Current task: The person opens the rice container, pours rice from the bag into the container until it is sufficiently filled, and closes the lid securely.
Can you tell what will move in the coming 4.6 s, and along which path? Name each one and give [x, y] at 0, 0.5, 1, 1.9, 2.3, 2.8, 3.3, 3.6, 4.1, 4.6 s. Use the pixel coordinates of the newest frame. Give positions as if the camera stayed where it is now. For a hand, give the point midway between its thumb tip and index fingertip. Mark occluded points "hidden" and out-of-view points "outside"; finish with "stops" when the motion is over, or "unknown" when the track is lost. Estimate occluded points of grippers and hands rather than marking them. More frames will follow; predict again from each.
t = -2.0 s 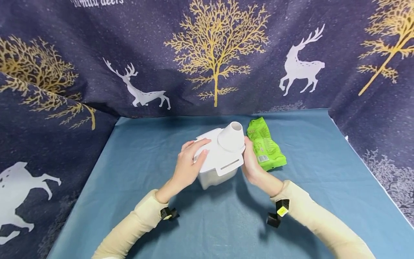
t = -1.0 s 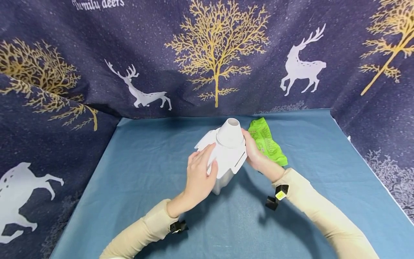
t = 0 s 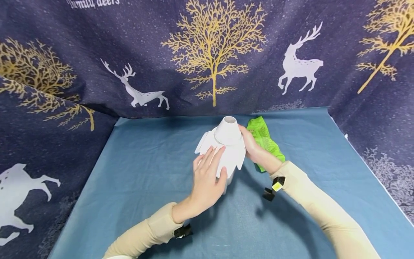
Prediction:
left hand: [225, 158] [229, 160] [231, 162] [228, 162] [234, 162] [225, 151] [213, 129] stops
right hand: [232, 129] [231, 129] [230, 129] [234, 127] [234, 128] [237, 129] [237, 133] stops

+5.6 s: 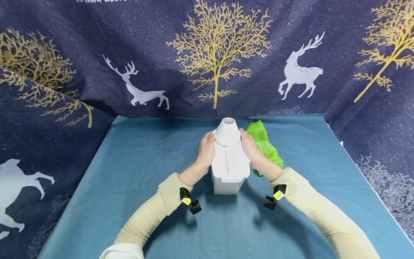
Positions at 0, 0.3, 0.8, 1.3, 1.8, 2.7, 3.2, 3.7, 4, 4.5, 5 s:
white rice container with spouted lid: [229, 158] [229, 158] [229, 158] [229, 158] [229, 158] [227, 159] [228, 158] [227, 155] [224, 150] stops
left hand: [214, 132] [215, 132] [215, 132] [215, 132] [214, 133] [221, 165] [219, 167] [218, 163] [216, 157] stops
right hand: [237, 135] [236, 135] [236, 135] [236, 135] [236, 135] [240, 162] [238, 171] [236, 167] [234, 162] stops

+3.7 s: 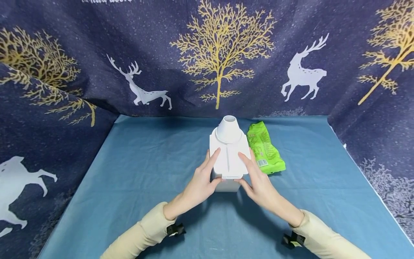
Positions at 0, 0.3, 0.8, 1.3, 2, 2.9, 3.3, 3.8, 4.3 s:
white rice container with spouted lid: [229, 155] [227, 151] [227, 151] [227, 150] [226, 148] [224, 139] [223, 137] [221, 131] [221, 130]
left hand: [220, 164] [218, 158] [218, 158] [218, 158] [218, 155] [216, 143] [215, 140] [214, 135] [214, 134]
right hand: [238, 168] [236, 163] [236, 162] [235, 161] [235, 159] [231, 147] [230, 144] [228, 138] [227, 137]

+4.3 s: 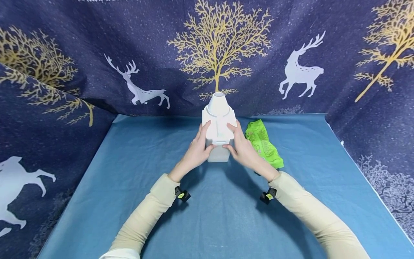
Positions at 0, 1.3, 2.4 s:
white rice container with spouted lid: [219, 129] [214, 120] hidden
left hand: [212, 133] [208, 123] unknown
right hand: [226, 135] [221, 124] unknown

